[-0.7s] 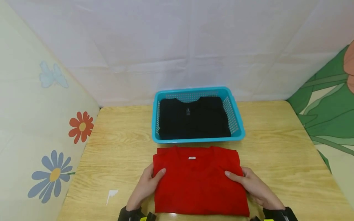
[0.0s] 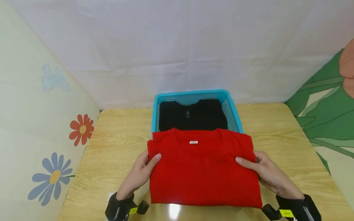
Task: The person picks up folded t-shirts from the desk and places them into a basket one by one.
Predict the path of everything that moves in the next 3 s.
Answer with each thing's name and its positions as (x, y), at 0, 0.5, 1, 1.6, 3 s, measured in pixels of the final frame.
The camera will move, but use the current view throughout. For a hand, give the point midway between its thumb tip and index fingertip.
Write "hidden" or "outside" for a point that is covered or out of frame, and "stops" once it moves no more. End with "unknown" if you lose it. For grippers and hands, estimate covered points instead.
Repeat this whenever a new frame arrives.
folded red t-shirt: (203, 167) (202, 146) (197, 123) (195, 117) (196, 122)
left hand: (170, 154) (172, 133) (171, 114) (171, 110) (178, 113)
right hand: (243, 158) (239, 135) (231, 113) (227, 103) (228, 107)

